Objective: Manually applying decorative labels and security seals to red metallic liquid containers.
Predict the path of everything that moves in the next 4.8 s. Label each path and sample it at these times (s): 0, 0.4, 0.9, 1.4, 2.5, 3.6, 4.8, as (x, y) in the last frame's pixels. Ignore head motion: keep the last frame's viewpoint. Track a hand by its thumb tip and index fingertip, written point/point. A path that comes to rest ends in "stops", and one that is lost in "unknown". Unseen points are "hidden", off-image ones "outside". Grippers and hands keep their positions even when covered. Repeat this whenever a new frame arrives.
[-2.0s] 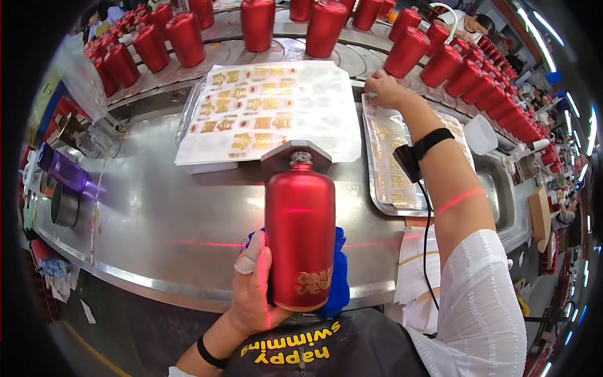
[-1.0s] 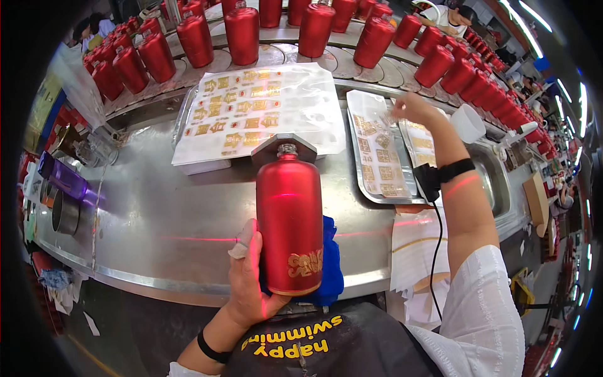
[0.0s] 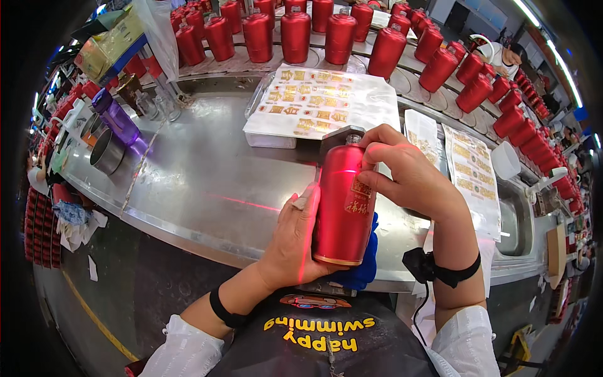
green scraper card: hidden hidden hidden hidden hidden (370, 180) (396, 198)
left hand: (349, 265)/(321, 188) (356, 191)/(323, 147) (353, 197)/(325, 155) (352, 189)/(326, 156) (347, 193)/(331, 158) (347, 191)/(336, 151) (346, 212)/(359, 170)
right hand: (364, 180)/(372, 172) (364, 172)/(372, 166) (366, 214)/(368, 186) (364, 217)/(367, 182) (363, 220)/(363, 185) (372, 179)/(373, 158) (384, 199)/(389, 193)

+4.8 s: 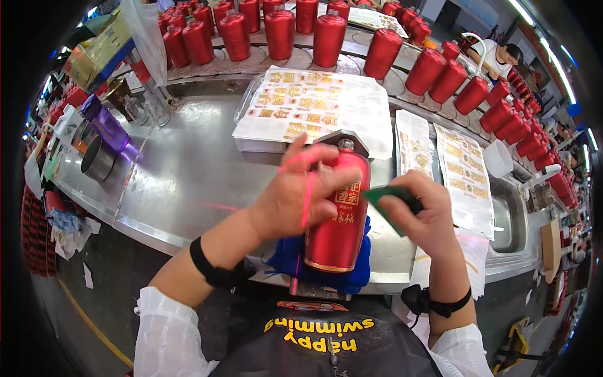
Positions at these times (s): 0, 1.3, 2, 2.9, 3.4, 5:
red metallic bottle: (337, 211) (287, 227) outside outside outside hidden
red metallic bottle: hidden outside outside outside outside (334, 201)
green scraper card: (392, 205) hidden hidden hidden hidden (364, 190)
left hand: (342, 220)/(354, 176) (243, 246)/(224, 232) outside outside outside (327, 248)/(311, 184)
right hand: (380, 206)/(385, 199) (196, 180)/(180, 165) (141, 323)/(127, 310) (148, 144)/(147, 128) (107, 293)/(104, 268) (368, 146)/(342, 154)

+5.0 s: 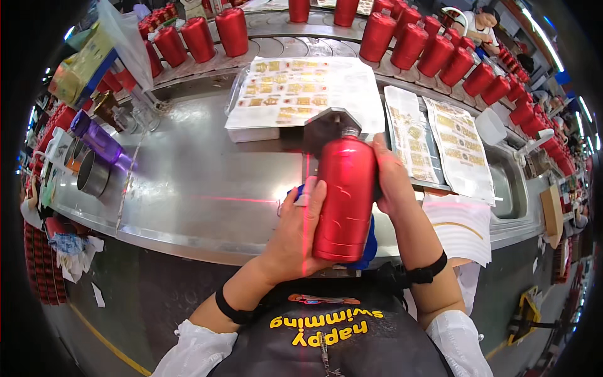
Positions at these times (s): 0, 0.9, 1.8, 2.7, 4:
red metallic bottle: (345, 198) (329, 188) (337, 186) (315, 177) (321, 183)
large gold character decal: hidden hidden (310, 70) (421, 89) (326, 169)
green scraper card: (378, 184) (376, 161) hidden hidden hidden
left hand: (344, 252)/(321, 184) (336, 244)/(324, 179) (338, 241)/(330, 189) (322, 240)/(295, 165) (322, 185)/(291, 143)
right hand: (377, 135)/(349, 146) (361, 125)/(346, 131) (327, 72)/(337, 69) (426, 83)/(429, 85) (323, 138)/(330, 131)

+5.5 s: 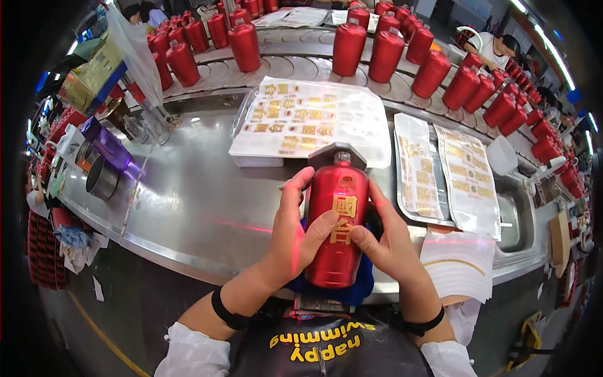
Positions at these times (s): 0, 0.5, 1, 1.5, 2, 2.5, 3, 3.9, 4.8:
green scraper card: (373, 222) (372, 223) (371, 224) (369, 224) (372, 220) (372, 208) (370, 208) (354, 158) (354, 172)
left hand: (331, 213)/(309, 170) (335, 173)/(327, 161) (344, 178)/(327, 165) (342, 218)/(313, 164) (342, 223)/(314, 164) (337, 182)/(327, 162) (333, 171)/(329, 159) (309, 181)/(305, 150) (340, 286)/(308, 213)

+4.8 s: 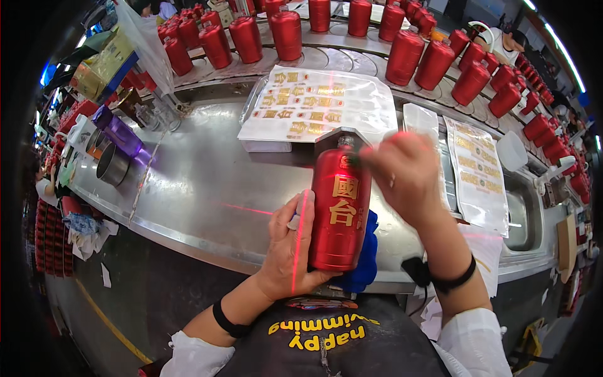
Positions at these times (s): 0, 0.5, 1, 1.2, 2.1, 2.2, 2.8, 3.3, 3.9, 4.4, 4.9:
gold strip decal with green seal: hidden hidden hidden hidden (429, 189) (386, 227) (343, 242) (339, 238) (344, 242) (317, 240) (341, 243)
green scraper card: (357, 158) (372, 208) (367, 251) (378, 246) (473, 201) (496, 187) (402, 238) (401, 237) (404, 237) (394, 226) (385, 215)
left hand: (343, 274)/(312, 199) (339, 275)/(314, 202) (332, 264)/(350, 222) (330, 267)/(343, 224) (385, 197)/(394, 151) (355, 245)/(359, 223) (308, 235)/(303, 238) (299, 229)/(297, 233) (300, 232)/(296, 240) (302, 231)/(301, 239) (308, 240)/(305, 246)
right hand: (359, 185)/(356, 171) (378, 197)/(371, 192) (371, 253)/(372, 240) (458, 211)/(455, 187) (452, 181)/(468, 180) (456, 222)/(472, 216) (383, 239)/(390, 245) (384, 241)/(391, 243) (388, 244)/(390, 239) (331, 247)/(325, 237) (393, 219)/(372, 198)

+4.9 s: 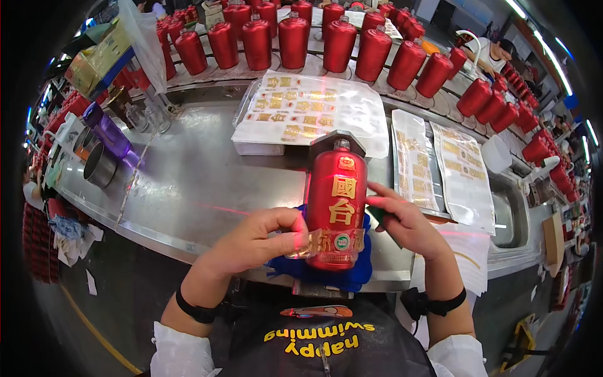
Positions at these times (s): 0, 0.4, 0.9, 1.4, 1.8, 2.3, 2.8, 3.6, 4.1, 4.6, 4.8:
gold strip decal with green seal: (340, 241) (403, 256) (459, 219) (494, 199) (483, 226) (490, 185) (338, 246) (336, 237) (333, 237) stops
green scraper card: (379, 216) (416, 234) (466, 258) hidden hidden hidden hidden (387, 236) hidden hidden hidden
left hand: (308, 239)/(303, 246) (432, 248)/(419, 254) (465, 186)/(447, 190) (419, 183)/(406, 191) (305, 204)/(297, 217) (373, 207)/(385, 189) (312, 253)/(307, 251) (306, 225)/(308, 230) (306, 227)/(297, 231) (298, 235)/(296, 226) (291, 243)/(293, 219)
right hand: (386, 220)/(366, 200) (386, 257)/(373, 229) (467, 227)/(455, 231) (506, 200)/(508, 206) (495, 236)/(497, 232) (501, 190)/(510, 187) (377, 244)/(391, 239) (364, 237)/(374, 239) (370, 230)/(373, 225) (402, 192)/(408, 181) (409, 193)/(409, 181)

